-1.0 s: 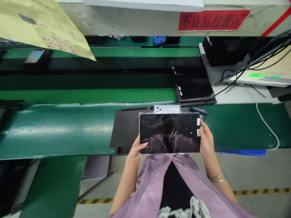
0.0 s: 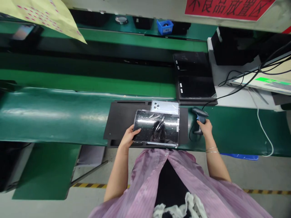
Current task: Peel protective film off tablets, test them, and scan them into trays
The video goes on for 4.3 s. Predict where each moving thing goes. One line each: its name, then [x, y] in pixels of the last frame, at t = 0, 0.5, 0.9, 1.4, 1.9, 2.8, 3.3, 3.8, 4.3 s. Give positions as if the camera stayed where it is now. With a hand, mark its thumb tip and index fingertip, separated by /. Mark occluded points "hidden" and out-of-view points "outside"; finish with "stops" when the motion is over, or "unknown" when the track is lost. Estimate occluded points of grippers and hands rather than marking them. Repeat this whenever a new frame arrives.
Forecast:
black-screen tablet with white labels: [156, 128] [156, 128] [169, 124] [199, 121] [201, 127] [197, 135] [167, 125] [165, 130] [178, 121]
light blue tablet: [165, 108] [165, 108] [165, 108] [160, 121] [156, 119] [149, 121] [90, 138] [87, 140] [104, 135]
black barcode scanner: [200, 114] [204, 120] [206, 121] [206, 121] [206, 121] [206, 121] [206, 121] [206, 121] hidden
flat black tray cover: [123, 122] [123, 122] [123, 122] [123, 122] [123, 122] [123, 122] [123, 122] [145, 127] [167, 96]
left hand: [142, 130]/[141, 126] [142, 130]/[141, 126] [152, 123]/[150, 118] [160, 128]/[150, 124] [156, 126]/[149, 123] [142, 122]/[139, 121] [79, 146]/[76, 145] [72, 150]/[72, 148] [86, 141]/[90, 138]
right hand: [199, 121]/[202, 121] [204, 125]/[207, 120] [186, 125]/[185, 119] [213, 130]/[213, 130] [218, 136]/[217, 136] [209, 138]/[208, 135] [177, 127]/[182, 121] [178, 133]/[183, 130] [187, 133]/[185, 129]

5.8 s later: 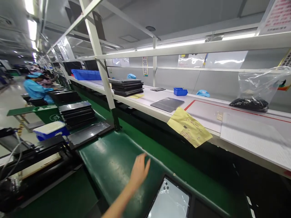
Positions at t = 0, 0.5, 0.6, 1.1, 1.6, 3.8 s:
light blue tablet: [170, 202] [170, 202] [170, 202] [170, 202] [170, 202] [95, 106]
black compartment tray: [196, 207] [196, 207] [196, 207] [196, 207] [196, 207] [115, 106]
dark gray tablet: [167, 104] [169, 106] [169, 106] [169, 107] [145, 121] [117, 94]
left hand: [148, 160]/[147, 157] [169, 101]/[161, 101] unknown

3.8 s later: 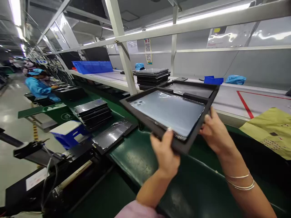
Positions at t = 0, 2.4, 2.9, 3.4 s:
left hand: [165, 129]/[158, 126] outside outside [288, 190]/outside
right hand: [206, 112]/[204, 100] outside outside outside

